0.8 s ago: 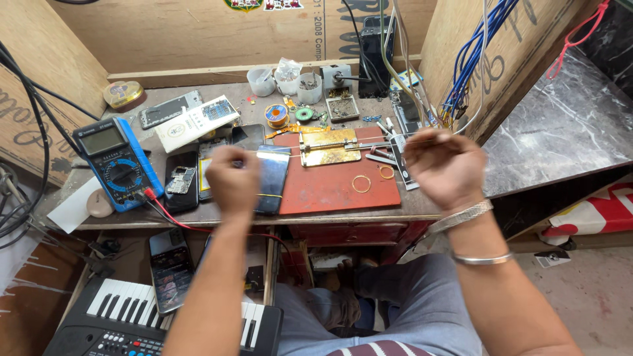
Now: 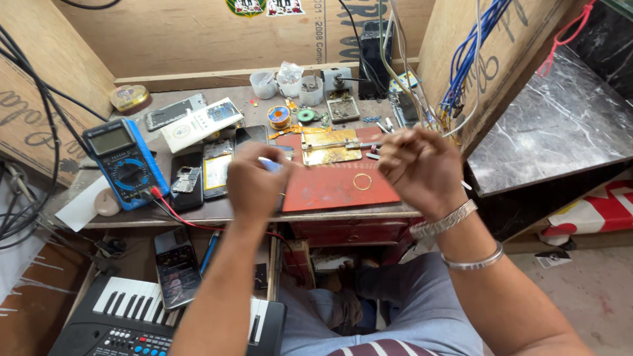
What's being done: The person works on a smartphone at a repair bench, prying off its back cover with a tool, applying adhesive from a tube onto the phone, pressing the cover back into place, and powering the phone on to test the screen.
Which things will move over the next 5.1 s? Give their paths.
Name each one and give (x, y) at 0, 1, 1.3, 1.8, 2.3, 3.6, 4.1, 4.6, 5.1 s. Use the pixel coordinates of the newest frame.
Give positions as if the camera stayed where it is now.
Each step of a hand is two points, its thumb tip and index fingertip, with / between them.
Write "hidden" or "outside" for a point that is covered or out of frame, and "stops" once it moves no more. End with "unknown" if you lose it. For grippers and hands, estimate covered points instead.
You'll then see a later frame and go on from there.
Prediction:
smartphone with yellow bands: (278, 170) (278, 170) (272, 177) (275, 173) (321, 164) (281, 186) (326, 202) (325, 203) (350, 214)
tan rubber band: hidden (385, 163) (391, 176) (370, 180) (360, 135) (349, 181) (351, 176) (362, 179) (365, 191)
left hand: (272, 155)/(266, 155) (341, 176)/(333, 172) (275, 177)/(242, 160) (281, 174)/(262, 171) (317, 175)/(312, 169) (297, 194)/(269, 174) (318, 213)/(308, 202) (323, 216)/(317, 205) (346, 222)/(344, 211)
right hand: (431, 126)/(425, 139) (390, 163)/(371, 143) (388, 173)/(376, 156) (363, 196)/(353, 171) (337, 169)/(344, 116) (431, 155)/(323, 165) (359, 193)/(344, 178) (373, 154)/(362, 162) (376, 140)/(369, 170)

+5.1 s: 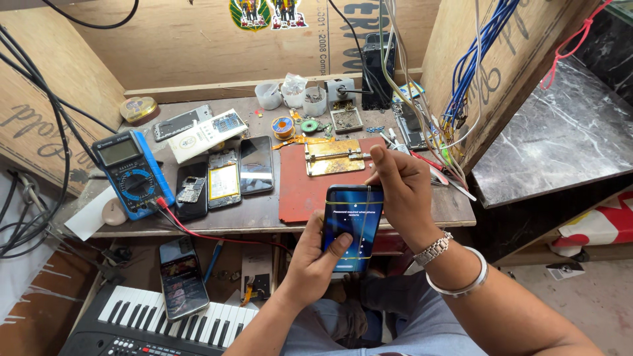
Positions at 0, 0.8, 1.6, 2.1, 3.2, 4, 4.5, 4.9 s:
smartphone with yellow bands: (351, 227) (314, 199) (309, 229) (309, 219) (341, 246) (265, 175) (265, 193) (342, 256)
tan rubber band: (367, 203) (314, 190) (299, 234) (300, 220) (326, 236) hidden hidden hidden
tan rubber band: (365, 192) (365, 192) (365, 192) (363, 193) (380, 204) (332, 242) (346, 230) (349, 236)
left hand: (348, 234)/(347, 223) (314, 207)/(307, 192) (285, 229)/(321, 213) (306, 220)/(315, 197) (332, 246)/(348, 231) (260, 176)/(256, 165) (265, 204)/(253, 181) (331, 258)/(331, 243)
right hand: (378, 152)/(372, 182) (351, 214)/(350, 191) (377, 180)/(376, 174) (366, 194)/(366, 193) (384, 195)/(362, 178) (366, 275)/(375, 295) (416, 198)/(354, 212) (387, 244)/(332, 226)

